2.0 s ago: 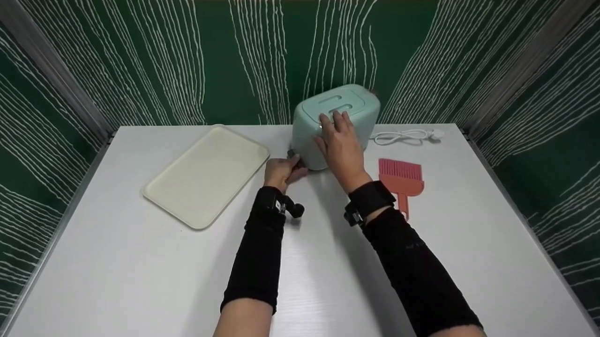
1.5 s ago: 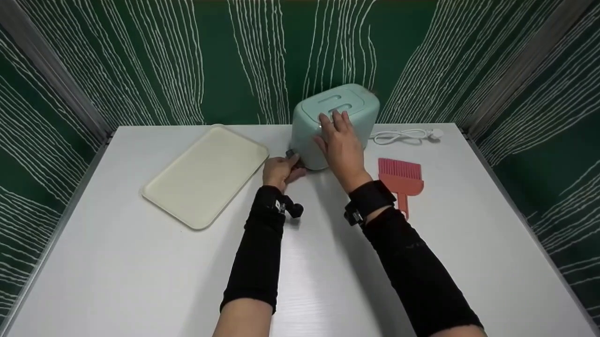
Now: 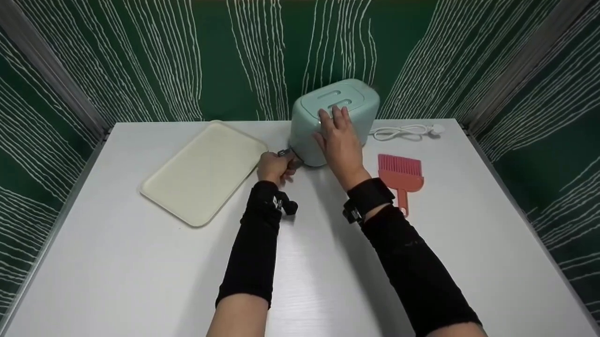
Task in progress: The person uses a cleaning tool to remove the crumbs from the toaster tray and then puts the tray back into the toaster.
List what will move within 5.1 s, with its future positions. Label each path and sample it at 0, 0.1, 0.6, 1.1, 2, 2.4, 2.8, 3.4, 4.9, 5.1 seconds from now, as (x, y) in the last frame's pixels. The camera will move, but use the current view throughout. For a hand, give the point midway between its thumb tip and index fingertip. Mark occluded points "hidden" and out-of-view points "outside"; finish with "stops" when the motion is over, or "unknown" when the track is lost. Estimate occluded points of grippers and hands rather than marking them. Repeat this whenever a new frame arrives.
left hand: (303, 157) (303, 157) (301, 158) (301, 158) (296, 159) (295, 159) (294, 159) (291, 160) (286, 166) (286, 165)

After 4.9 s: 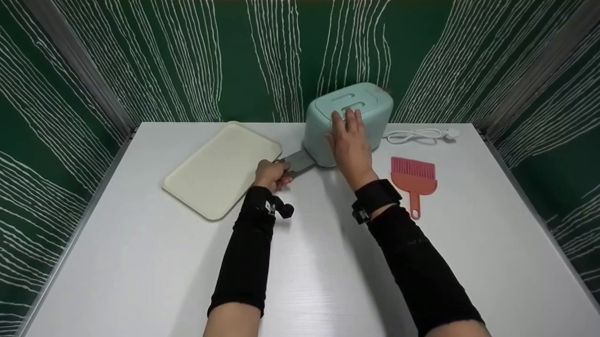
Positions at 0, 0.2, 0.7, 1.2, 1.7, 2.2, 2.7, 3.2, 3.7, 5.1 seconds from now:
gray metal crumb tray: (297, 163) (297, 163) (296, 163) (296, 164) (291, 163) (287, 164) (280, 162) (269, 159) (253, 157) (223, 158)
left hand: (299, 166) (299, 165) (296, 165) (294, 167) (288, 168) (282, 169) (275, 169) (264, 167) (248, 166) (217, 170)

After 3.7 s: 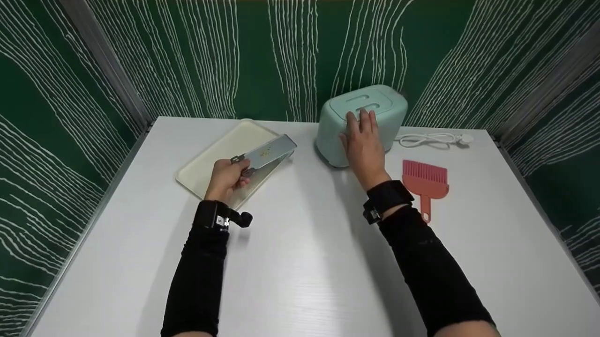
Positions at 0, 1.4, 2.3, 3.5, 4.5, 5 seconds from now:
gray metal crumb tray: (266, 154) (237, 154) (233, 152) stops
orange hand brush with pink bristles: (426, 183) (426, 183) (426, 183) (425, 182) (433, 179) (438, 179)
left hand: (261, 163) (231, 165) (227, 164) stops
right hand: (357, 121) (363, 125) (426, 191) (440, 200) (449, 196) (459, 193)

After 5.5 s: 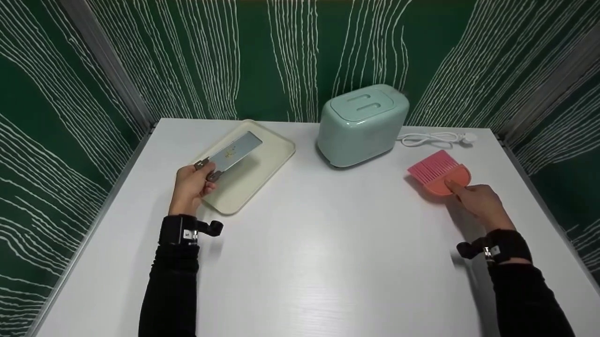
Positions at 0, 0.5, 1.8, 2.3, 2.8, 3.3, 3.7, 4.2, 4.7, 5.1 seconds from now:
gray metal crumb tray: (232, 154) (231, 154) (227, 156) (226, 158) (226, 158) (226, 158) (225, 159) (224, 160) (220, 164) (214, 168)
orange hand brush with pink bristles: (442, 176) (442, 171) (429, 151) (413, 139) (382, 131) (335, 135) (304, 140) (282, 147) (261, 150) (247, 152)
right hand: (465, 191) (463, 186) (450, 166) (436, 156) (408, 148) (363, 148) (332, 152) (306, 158) (287, 163) (274, 164)

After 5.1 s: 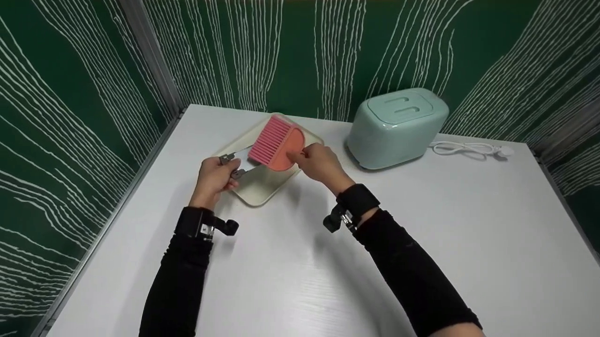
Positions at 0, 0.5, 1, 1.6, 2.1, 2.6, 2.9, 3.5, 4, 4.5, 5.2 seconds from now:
gray metal crumb tray: (245, 158) (235, 165) (234, 165) (234, 163) (234, 160) (236, 159) (236, 158) (239, 157) (239, 156) stops
orange hand brush with pink bristles: (280, 146) (264, 147) (262, 149) (264, 150) (266, 150) (269, 151) (270, 151) (274, 152) (279, 151) (284, 152) (290, 152)
left hand: (251, 161) (249, 161) (247, 160) (248, 159) (245, 159) (243, 159) stops
right hand: (307, 160) (294, 159) (290, 161) (292, 161) (294, 162) (296, 161) (298, 162) (301, 162) (305, 162) (310, 162) (316, 161)

